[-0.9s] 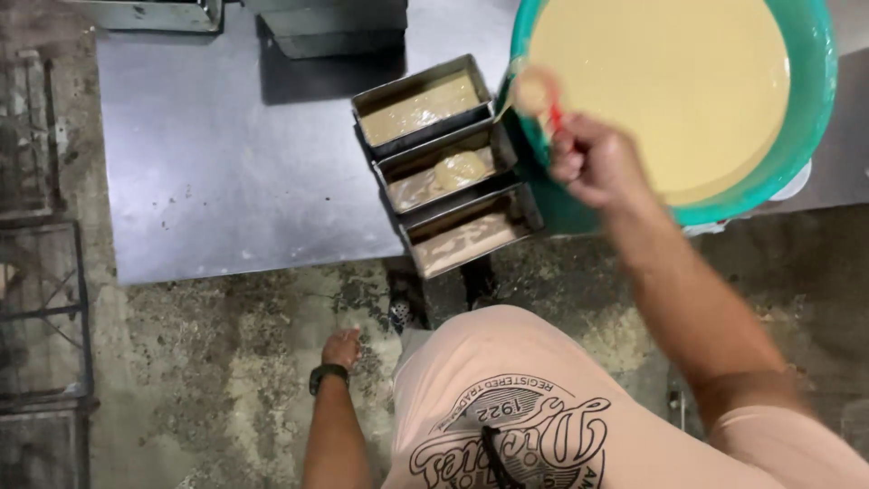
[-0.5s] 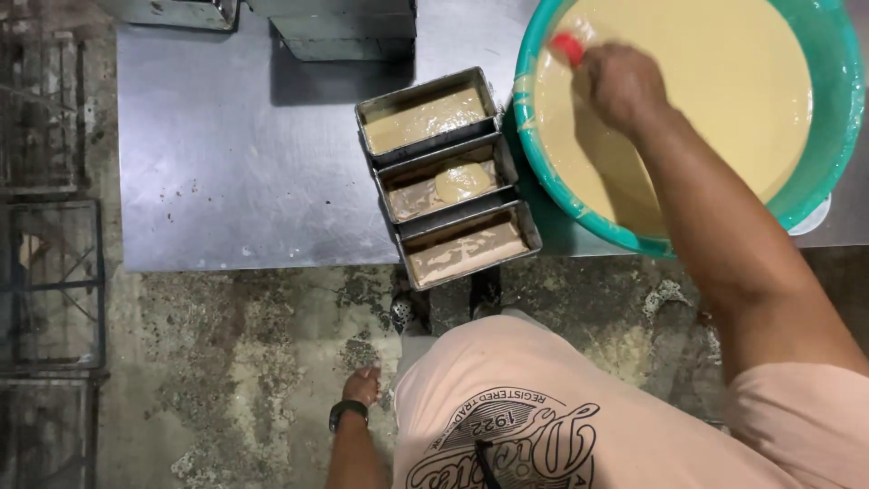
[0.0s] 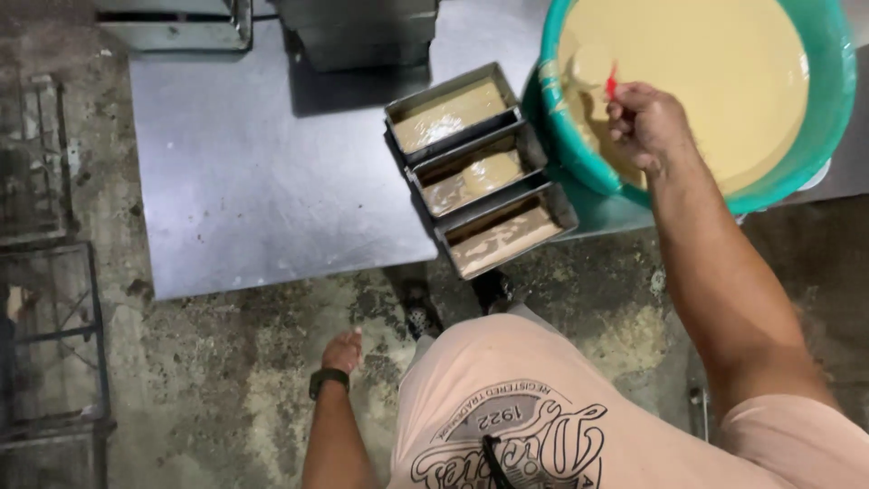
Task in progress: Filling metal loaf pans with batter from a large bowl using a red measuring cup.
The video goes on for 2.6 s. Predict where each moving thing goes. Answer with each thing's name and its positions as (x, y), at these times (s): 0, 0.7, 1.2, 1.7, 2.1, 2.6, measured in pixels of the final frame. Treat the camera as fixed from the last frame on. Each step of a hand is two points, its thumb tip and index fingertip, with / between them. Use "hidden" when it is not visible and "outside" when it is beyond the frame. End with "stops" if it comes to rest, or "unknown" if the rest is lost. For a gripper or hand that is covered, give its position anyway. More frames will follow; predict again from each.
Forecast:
red measuring cup: (595, 69) (488, 154) (566, 64) (565, 74) (598, 64) (477, 160)
left hand: (361, 327)/(359, 345) (355, 348)/(353, 368) (377, 334)/(379, 341) (379, 369)/(382, 385) (351, 338)/(350, 350) (358, 360)/(355, 361)
right hand: (618, 90)/(613, 95) (519, 189)/(509, 168) (604, 93)/(603, 105) (592, 83)/(586, 90) (626, 91)/(620, 96) (507, 191)/(496, 173)

